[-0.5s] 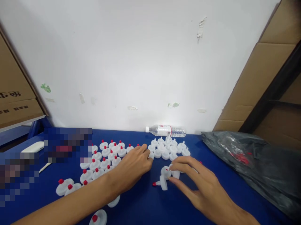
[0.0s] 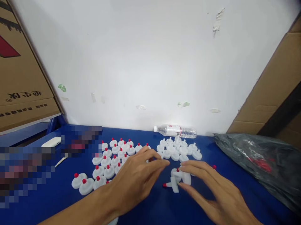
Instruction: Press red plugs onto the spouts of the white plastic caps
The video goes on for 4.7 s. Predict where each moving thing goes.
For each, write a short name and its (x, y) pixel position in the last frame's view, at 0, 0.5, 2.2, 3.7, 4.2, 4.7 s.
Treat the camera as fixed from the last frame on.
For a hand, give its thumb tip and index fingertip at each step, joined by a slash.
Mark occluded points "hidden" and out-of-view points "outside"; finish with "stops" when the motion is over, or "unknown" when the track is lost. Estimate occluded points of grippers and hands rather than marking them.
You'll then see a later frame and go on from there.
white spouted cap: (185, 177) (182, 186) (209, 161) stops
white spouted cap: (197, 155) (197, 155) (197, 155) (179, 190) (187, 170) (198, 155)
small red plug: hidden (172, 185) hidden (212, 157) stops
small red plug: hidden hidden hidden (167, 184) (187, 164) (200, 151)
left hand: (162, 166)/(171, 164) (168, 180)/(177, 181) (136, 168)/(135, 176) (158, 182)/(169, 191) (150, 165)/(157, 170) (132, 173)/(127, 174)
right hand: (185, 184)/(181, 171) (182, 193)/(180, 181) (206, 151)/(201, 152) (181, 201)/(176, 186) (190, 175)/(182, 168) (200, 152)/(200, 152)

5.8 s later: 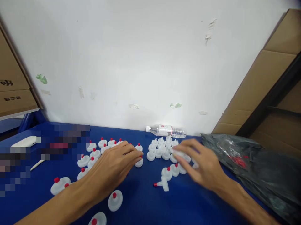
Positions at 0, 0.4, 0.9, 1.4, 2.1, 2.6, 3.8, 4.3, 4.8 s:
white spouted cap: (179, 154) (166, 171) (165, 175) (163, 179) (188, 146) hidden (187, 149) stops
white spouted cap: hidden (175, 150) (175, 150) (175, 150) (175, 150) (175, 150) (165, 176) (163, 181) (200, 137)
small red plug: hidden hidden (152, 173) (154, 176) (185, 142) hidden (189, 144) stops
left hand: (137, 156)/(142, 158) (148, 170)/(155, 170) (152, 173)/(156, 172) (150, 174)/(151, 181) (122, 170)/(121, 177) (131, 161)/(131, 168) (147, 172)/(156, 175) (147, 175)/(157, 183) (128, 159)/(128, 165)
right hand: (177, 154)/(173, 148) (169, 178)/(163, 170) (175, 182)/(164, 184) (170, 188)/(162, 189) (188, 144)/(186, 154) (184, 149)/(177, 150) (174, 183)/(166, 185) (168, 189)/(161, 189) (198, 137)/(193, 134)

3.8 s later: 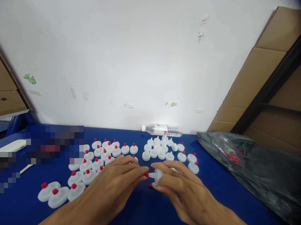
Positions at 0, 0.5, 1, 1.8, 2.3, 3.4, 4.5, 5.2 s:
white spouted cap: (158, 177) (155, 182) (195, 135) hidden hidden (187, 151) stops
white spouted cap: (174, 148) (174, 148) (174, 148) (174, 148) (175, 152) (160, 166) (156, 171) (155, 182)
small red plug: (146, 175) (145, 179) hidden hidden hidden (189, 147) stops
small red plug: hidden hidden hidden hidden hidden (144, 166) (145, 173) (145, 188)
left hand: (139, 173)/(149, 176) (139, 176)/(149, 184) (122, 160)/(122, 167) (120, 161)/(119, 169) (123, 157)/(125, 163) (143, 167)/(151, 166) (147, 174)/(149, 172) (143, 181)/(153, 188)
right hand: (167, 184)/(159, 186) (161, 189)/(153, 190) (192, 135)/(188, 133) (178, 148)/(173, 149) (174, 157)/(171, 147) (162, 172)/(159, 156) (158, 173)/(153, 163) (158, 182)/(149, 180)

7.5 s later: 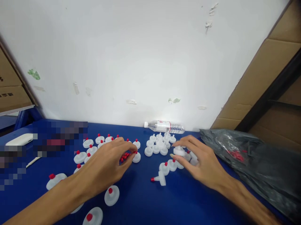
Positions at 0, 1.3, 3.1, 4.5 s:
white spouted cap: (179, 151) (161, 176) hidden (175, 154)
white spouted cap: (164, 151) (164, 151) (164, 151) (161, 179)
small red plug: (136, 152) (149, 179) hidden (177, 150)
left hand: (131, 152)/(135, 154) (151, 173)/(156, 182) unknown
right hand: (175, 154)/(172, 149) (167, 181)/(167, 186) (170, 155)/(163, 152) (167, 184)/(164, 205)

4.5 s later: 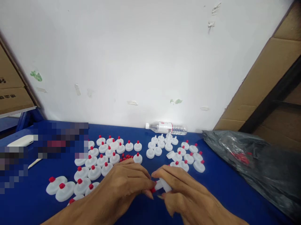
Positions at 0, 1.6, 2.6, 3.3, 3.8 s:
white spouted cap: (168, 147) (172, 154) (164, 180) (169, 148) hidden
small red plug: hidden hidden (151, 176) (163, 149) hidden
left hand: (152, 186)/(156, 201) (131, 156)/(134, 162) (143, 170)/(153, 178) (125, 150)/(130, 155) (130, 158)/(132, 162)
right hand: (170, 190)/(168, 212) (175, 156)/(169, 156) (162, 189)/(165, 175) (164, 151)/(163, 150) (163, 152)/(159, 155)

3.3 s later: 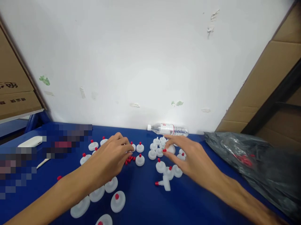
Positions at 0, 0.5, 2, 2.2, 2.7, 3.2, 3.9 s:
white spouted cap: (159, 153) (159, 153) (160, 164) (160, 164) (157, 166) (164, 150) (161, 155)
small red plug: hidden hidden hidden (150, 162) (157, 152) (163, 145) (163, 150)
left hand: (128, 151)/(133, 156) (133, 159)/(135, 163) (147, 157)/(157, 163) (147, 160)/(154, 165) (146, 164)/(148, 177) (130, 154)/(129, 160) (131, 151)/(131, 155)
right hand: (166, 152)/(165, 151) (164, 153)/(161, 156) (164, 171)/(162, 167) (164, 172)/(163, 174) (161, 176)/(156, 177) (166, 157)/(159, 150) (172, 148)/(170, 153)

